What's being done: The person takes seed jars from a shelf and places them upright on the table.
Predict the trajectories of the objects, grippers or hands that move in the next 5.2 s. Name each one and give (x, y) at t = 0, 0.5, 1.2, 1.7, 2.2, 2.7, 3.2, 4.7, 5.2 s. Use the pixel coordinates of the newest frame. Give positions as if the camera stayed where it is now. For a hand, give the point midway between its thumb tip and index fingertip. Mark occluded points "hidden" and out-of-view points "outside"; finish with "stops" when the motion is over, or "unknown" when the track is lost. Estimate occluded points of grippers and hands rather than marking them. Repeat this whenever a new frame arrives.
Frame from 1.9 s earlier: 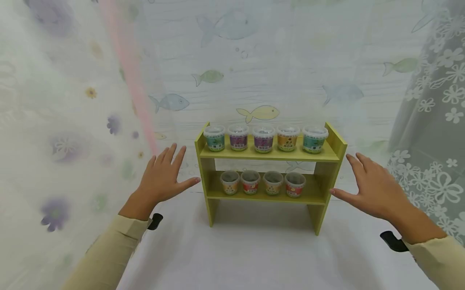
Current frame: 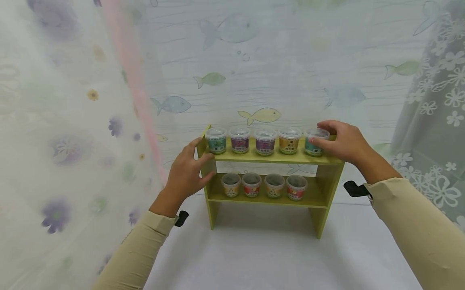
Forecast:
seed jar with teal label: (315, 143) (318, 144) (317, 146) (307, 154) (279, 186) (244, 226) (222, 242) (212, 251) (212, 253)
right hand: (310, 132) (311, 135) (309, 138) (301, 148) (272, 181) (235, 224) (213, 241) (205, 248) (205, 239)

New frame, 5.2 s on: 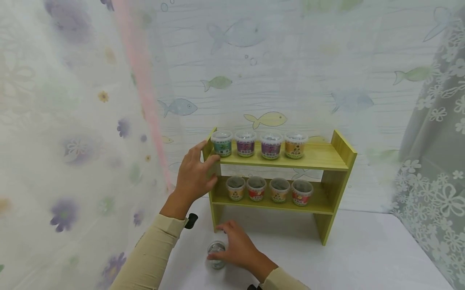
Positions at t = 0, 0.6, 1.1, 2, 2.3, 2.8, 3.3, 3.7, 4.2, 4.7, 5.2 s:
right hand: (209, 242) (216, 230) (227, 215) (251, 190) (266, 180) (286, 163) (298, 144) (296, 136) (293, 135) (294, 136) (295, 139)

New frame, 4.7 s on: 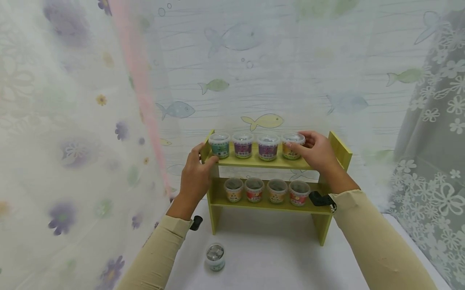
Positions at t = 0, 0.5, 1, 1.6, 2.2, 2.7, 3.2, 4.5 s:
seed jar with orange label: (292, 147) (293, 147) (293, 148) (295, 153) (295, 156) (294, 162) (288, 172) (257, 221)
right hand: (291, 138) (291, 140) (292, 142) (295, 146) (294, 150) (293, 156) (285, 166) (255, 220)

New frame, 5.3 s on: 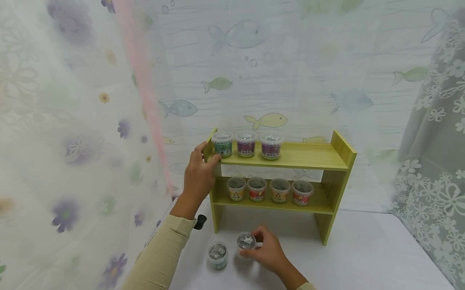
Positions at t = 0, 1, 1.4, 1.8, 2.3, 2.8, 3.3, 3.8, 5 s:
seed jar with orange label: (246, 245) (239, 255) stops
right hand: (244, 243) (237, 253) (237, 254) (236, 253) (236, 247) (239, 235) (242, 225) (246, 215) (257, 181)

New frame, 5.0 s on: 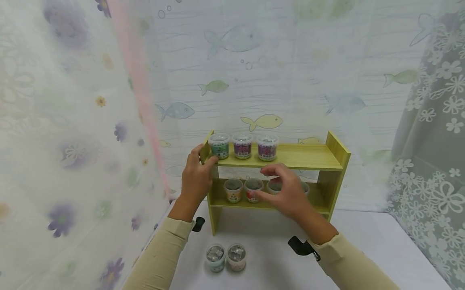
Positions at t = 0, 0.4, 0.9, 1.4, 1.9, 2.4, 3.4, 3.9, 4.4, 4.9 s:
seed jar with purple label: (267, 148) (267, 148) (267, 148) (267, 148) (267, 147) (267, 146) (274, 153) (276, 156) (276, 163) (277, 176)
right hand: (254, 182) (260, 167) (269, 146) (263, 138) (261, 138) (262, 137) (268, 144) (269, 146) (268, 154) (269, 167)

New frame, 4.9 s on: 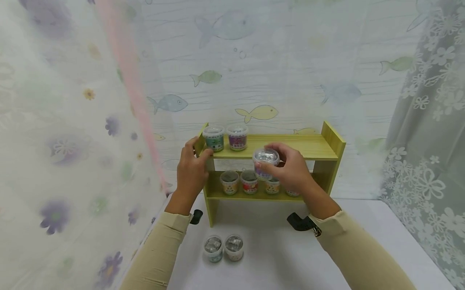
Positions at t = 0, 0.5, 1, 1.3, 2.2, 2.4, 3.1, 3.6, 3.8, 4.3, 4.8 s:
seed jar with purple label: (266, 164) (263, 183) (262, 202) (262, 213) (259, 237) (258, 243) (257, 248) stops
left hand: (205, 155) (205, 155) (205, 154) (205, 154) (204, 155) (205, 156) (208, 142) stops
right hand: (258, 156) (255, 176) (254, 198) (256, 209) (253, 234) (251, 238) (251, 243) (250, 244) (250, 244) (250, 242) (247, 232)

